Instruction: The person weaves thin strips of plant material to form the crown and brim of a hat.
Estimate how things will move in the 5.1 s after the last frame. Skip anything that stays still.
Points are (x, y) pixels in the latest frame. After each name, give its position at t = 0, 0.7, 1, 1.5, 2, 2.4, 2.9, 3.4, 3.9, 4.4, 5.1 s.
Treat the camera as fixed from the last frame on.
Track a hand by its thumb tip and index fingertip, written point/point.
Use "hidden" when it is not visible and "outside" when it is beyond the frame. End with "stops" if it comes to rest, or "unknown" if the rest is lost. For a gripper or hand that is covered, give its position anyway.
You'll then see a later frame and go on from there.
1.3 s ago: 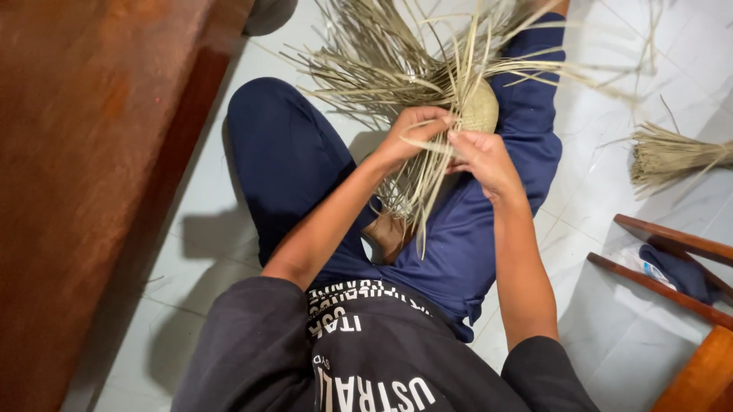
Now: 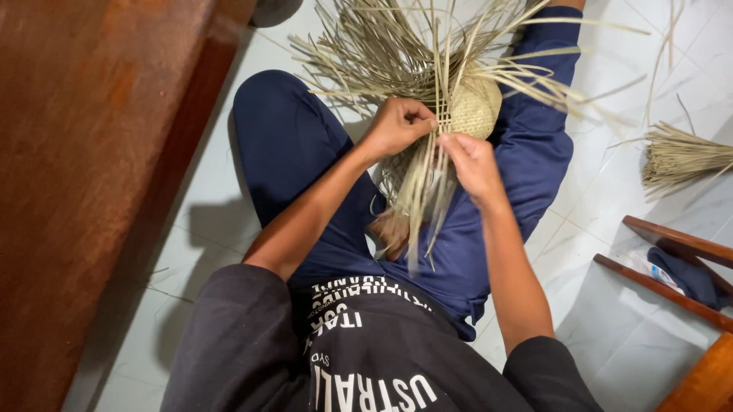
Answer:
right hand: (448, 136)/(441, 143) (436, 116)/(448, 117) (439, 124)/(439, 122) (435, 116)/(438, 110) (447, 122)/(452, 127) (440, 112)/(450, 107) (449, 108)/(452, 110) (447, 107)/(454, 114) (375, 130)/(387, 132) (450, 133)/(452, 118) (444, 116)/(445, 116)

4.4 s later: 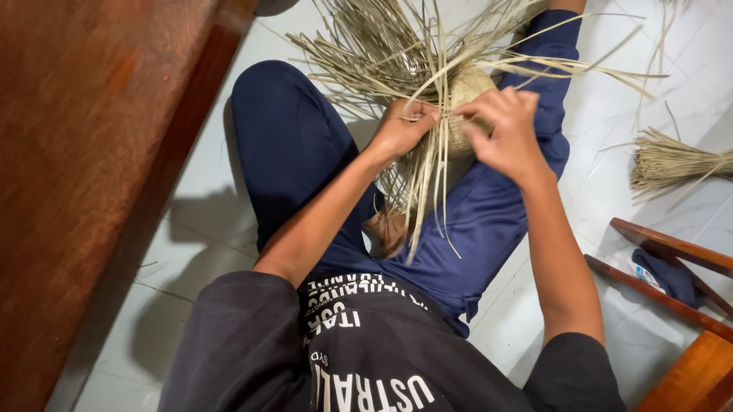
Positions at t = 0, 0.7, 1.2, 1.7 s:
right hand: (456, 127)/(459, 113) (450, 110)/(451, 110) (448, 102)/(454, 103) (448, 109)/(457, 111)

